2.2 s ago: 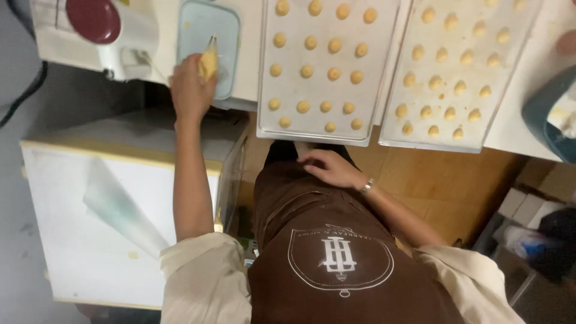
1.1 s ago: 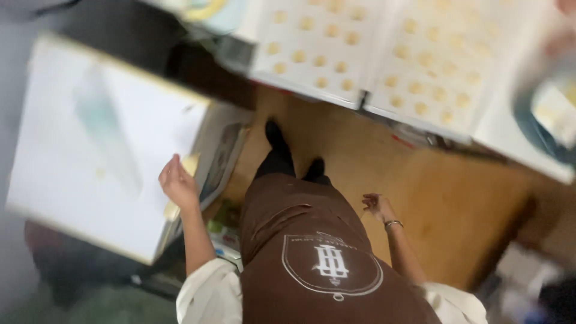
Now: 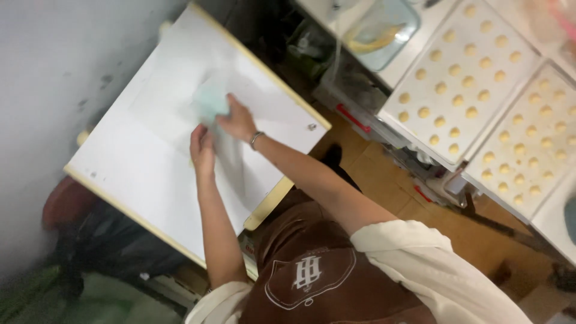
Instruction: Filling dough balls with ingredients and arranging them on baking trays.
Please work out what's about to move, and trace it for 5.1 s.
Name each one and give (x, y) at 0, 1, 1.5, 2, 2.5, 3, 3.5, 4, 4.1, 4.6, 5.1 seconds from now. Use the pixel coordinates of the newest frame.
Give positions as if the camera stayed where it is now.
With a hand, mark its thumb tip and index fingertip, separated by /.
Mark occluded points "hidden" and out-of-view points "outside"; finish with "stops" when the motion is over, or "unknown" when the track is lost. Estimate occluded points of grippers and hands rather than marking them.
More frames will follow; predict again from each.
clear plastic bag with teal patch: (207, 103) outside outside hidden hidden hidden hidden hidden hidden hidden hidden
white freezer lid with yellow trim: (193, 140) (193, 140) (179, 113) (143, 173) outside (36, 254) (84, 237) stops
metal tray with filled heart molds: hidden hidden hidden hidden (115, 172) (145, 175) (123, 209) (144, 205) (134, 216) (53, 307) (161, 291)
left hand: (207, 134)/(201, 125) (233, 129)/(237, 127) (245, 186)/(241, 175) (247, 224)/(244, 224) (80, 216)/(109, 178) (17, 284)/outside (215, 217)/(219, 207) (220, 213)/(219, 202) (219, 214)/(217, 201) (212, 258)/(211, 245) (237, 300)/(238, 283)

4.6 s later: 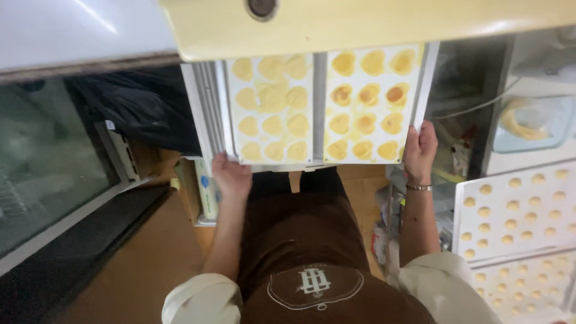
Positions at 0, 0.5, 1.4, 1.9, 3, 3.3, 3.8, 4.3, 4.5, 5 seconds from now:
white freezer lid with yellow trim: (207, 29) (207, 29) (207, 29) (207, 29) (207, 29) (207, 29) (207, 29) (207, 29) (207, 29) outside
metal tray with filled heart molds: (320, 106) (253, 154) (233, 157) (248, 157) (243, 153) (241, 151) (290, 102) (278, 96) (278, 97) (314, 108)
plastic-wrapped tub of dough discs: hidden hidden hidden hidden (425, 73) (428, 61) (435, 140) (406, 185) (396, 189) (382, 200)
left hand: (219, 152)/(228, 142) (189, 198)/(200, 187) (185, 216)/(193, 203) (197, 213)/(205, 203) unknown
right hand: (412, 126)/(410, 123) (340, 142)/(339, 134) (317, 139)/(324, 141) (365, 103)/(363, 110) (426, 86)/(425, 82) (426, 75)/(420, 74) (437, 164)/(429, 163) (410, 209)/(407, 201) (401, 210)/(397, 198) (383, 222)/(380, 213)

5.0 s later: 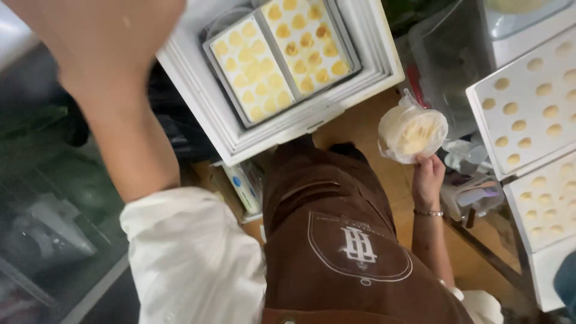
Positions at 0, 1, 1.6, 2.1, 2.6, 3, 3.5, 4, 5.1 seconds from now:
white freezer lid with yellow trim: (16, 31) (286, 50) stops
plastic-wrapped tub of dough discs: (413, 132) (427, 181) (444, 170) (426, 106) (402, 106) (400, 109) (402, 112) (429, 115) (353, 71)
yellow dough disc: hidden hidden hidden hidden hidden (491, 141) (488, 104) (495, 110) (531, 109)
left hand: (158, 12)/outside (418, 149)/(432, 165) (417, 146)/(429, 147) (401, 100)/(422, 99) (382, 93)/(398, 90) (381, 94)/(400, 90) (389, 98)/(405, 91) (418, 102)/(434, 95) (338, 69)/(341, 60)
right hand: (422, 155)/(416, 146) (450, 205)/(449, 200) (518, 183)/(513, 184) (372, 168)/(373, 162) (449, 114)/(467, 100) (486, 142)/(490, 136) (491, 107)/(495, 108) (494, 113)/(503, 116) (384, 80)/(399, 67)

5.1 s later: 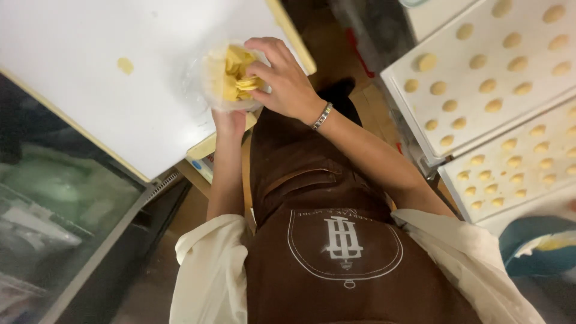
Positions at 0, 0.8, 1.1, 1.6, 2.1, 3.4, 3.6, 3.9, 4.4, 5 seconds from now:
plastic-wrapped tub of dough discs: (234, 76) (229, 128) stops
stack of yellow dough discs: (249, 84) (360, 106) (384, 120) (392, 119) (356, 119) (362, 114) (353, 111) (355, 110) (390, 124) (397, 131)
yellow dough disc: hidden hidden hidden (468, 124) (451, 89) (489, 89) stops
yellow dough disc: hidden hidden hidden hidden hidden (450, 105) (441, 90) (440, 88) (472, 95) (472, 95)
left hand: (216, 82)/(221, 65) (352, 112)/(363, 87) (383, 130)/(393, 105) (393, 127)/(403, 106) (357, 126)/(362, 106) (365, 120)/(368, 99) (356, 115)/(356, 96) (358, 117)/(358, 96) (387, 129)/(392, 108) (391, 136)/(401, 117)
right hand: (252, 90)/(255, 75) (368, 126)/(379, 103) (392, 138)/(401, 119) (415, 135)/(426, 119) (417, 100)/(428, 88) (395, 120)/(405, 103) (399, 102)/(410, 89) (397, 101)/(411, 92) (390, 135)/(403, 124) (397, 143)/(410, 131)

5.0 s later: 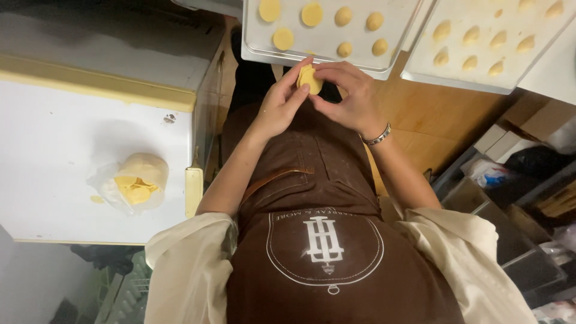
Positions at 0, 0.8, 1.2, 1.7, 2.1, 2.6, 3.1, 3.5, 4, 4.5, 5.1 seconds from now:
yellow dough disc: hidden (323, 78) (344, 23) (333, 27) stops
left hand: (308, 86)/(311, 57) (304, 81)/(311, 55) (300, 79)/(305, 53) (299, 82)/(305, 56) (313, 89)/(313, 57) (314, 88)/(316, 63) (308, 79)/(314, 64) (307, 77)/(316, 66) (310, 79)/(320, 71) (309, 79)/(318, 68) (296, 70)/(316, 60)
right hand: (313, 94)/(318, 74) (323, 87)/(326, 67) (342, 35)/(349, 11) (313, 87)/(320, 63) (312, 90)/(317, 68) (315, 92)/(317, 71) (313, 93)/(315, 72) (312, 93)/(315, 72) (312, 96)/(316, 76) (313, 94)/(316, 74) (311, 93)/(316, 67)

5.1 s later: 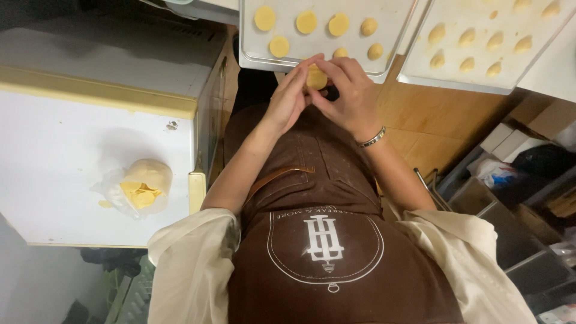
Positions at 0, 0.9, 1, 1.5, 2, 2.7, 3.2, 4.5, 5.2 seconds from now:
stack of yellow dough discs: (315, 77) (299, 100) (299, 100) (296, 97) (300, 95) (295, 94) (299, 92) (308, 90) (308, 91)
yellow dough disc: hidden (310, 99) (311, 99) (370, 24) (368, 19) stops
left hand: (300, 66)/(321, 56) (303, 69)/(328, 74) (303, 70)/(328, 77) (296, 66)/(325, 78) (298, 63)/(331, 70) (296, 64)/(327, 73) (295, 61)/(332, 72) (304, 72)/(324, 74) (313, 80)/(326, 80)
right hand: (315, 89)/(320, 63) (311, 109)/(313, 91) (312, 110)/(313, 93) (368, 37)/(378, 16) (318, 104)/(326, 83) (370, 58)/(383, 41) (337, 87)/(350, 70) (319, 98)/(325, 77) (321, 97)/(320, 79)

